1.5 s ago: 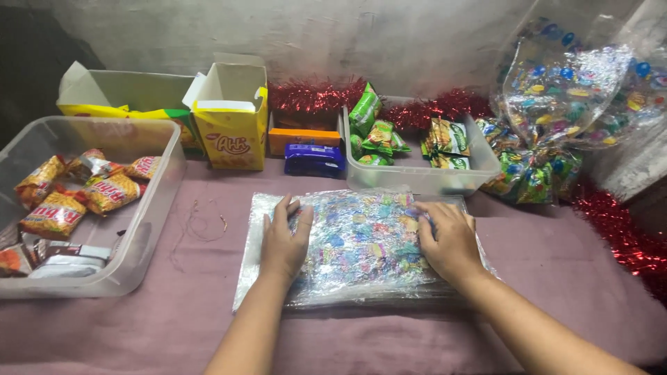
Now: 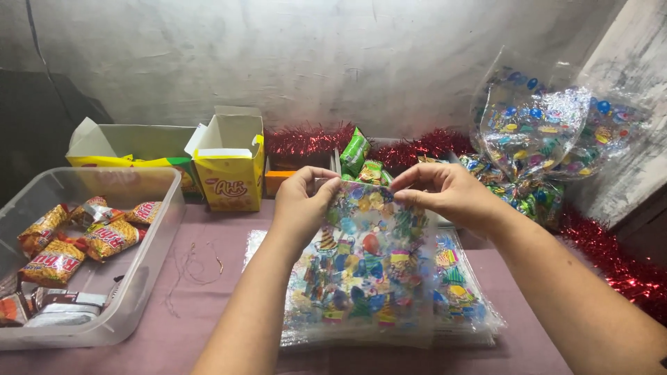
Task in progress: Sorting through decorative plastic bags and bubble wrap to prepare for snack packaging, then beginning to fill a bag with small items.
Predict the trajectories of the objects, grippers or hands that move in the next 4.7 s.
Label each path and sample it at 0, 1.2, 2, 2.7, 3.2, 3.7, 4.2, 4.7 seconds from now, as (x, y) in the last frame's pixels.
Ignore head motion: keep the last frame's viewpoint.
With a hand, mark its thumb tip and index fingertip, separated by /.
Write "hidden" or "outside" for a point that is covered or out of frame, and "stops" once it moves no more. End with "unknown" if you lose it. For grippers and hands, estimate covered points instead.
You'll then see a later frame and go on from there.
clear party bag with colorful balloon print: (373, 262) (368, 247) (361, 241) (367, 236) (367, 234) (361, 232) (369, 229) (362, 236)
flat green and black snack packet: (431, 168) (431, 168) (429, 170) (404, 138) (404, 181) (384, 216) (398, 246) (393, 252)
left hand: (338, 184)/(340, 178) (329, 187)/(330, 180) (324, 182)/(326, 175) (335, 177)/(334, 165) (337, 166)/(335, 155) (337, 165)/(334, 153) (353, 204)/(347, 207) (336, 178)/(336, 178)
right hand: (396, 201)/(389, 187) (398, 178)/(404, 198) (424, 192)/(438, 182) (421, 130)/(429, 94) (395, 156)/(384, 149) (383, 174)/(382, 178) (396, 175)/(392, 176) (380, 161)/(371, 160)

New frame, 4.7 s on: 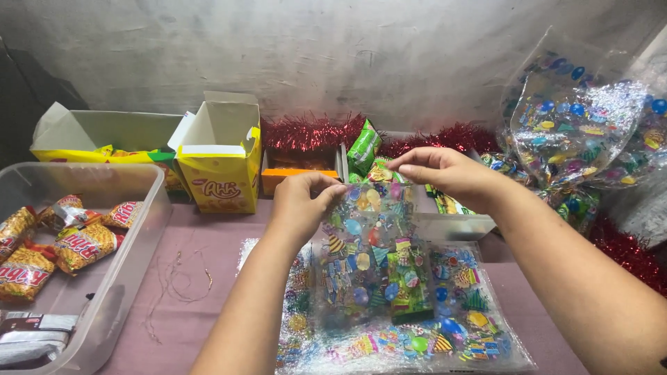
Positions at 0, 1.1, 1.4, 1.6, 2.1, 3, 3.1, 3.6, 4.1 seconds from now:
clear party bag with colorful balloon print: (372, 257) (376, 258) (380, 259) (382, 260) (395, 279) (409, 322) (413, 322) (389, 302) (337, 295)
flat green and black snack packet: (410, 283) (412, 287) (416, 289) (419, 291) (431, 314) (450, 366) (453, 367) (429, 345) (376, 337)
puffy bright green snack packet: (363, 147) (418, 142) (412, 132) (402, 149) (416, 209) (416, 333) (418, 336) (394, 324) (340, 324)
left hand: (343, 189)/(344, 188) (349, 188)/(349, 188) (355, 190)/(356, 193) (360, 189)/(362, 187) (377, 203)/(375, 192) (404, 252)/(400, 234) (402, 249)/(396, 228) (347, 220)/(342, 210) (282, 210)/(281, 202)
right hand: (397, 170)/(386, 168) (417, 143)/(442, 123) (421, 121)/(423, 120) (411, 139)/(407, 135) (429, 209)/(418, 186) (425, 241)/(415, 254) (414, 249)/(401, 268) (452, 245)/(438, 246) (400, 234)/(381, 232)

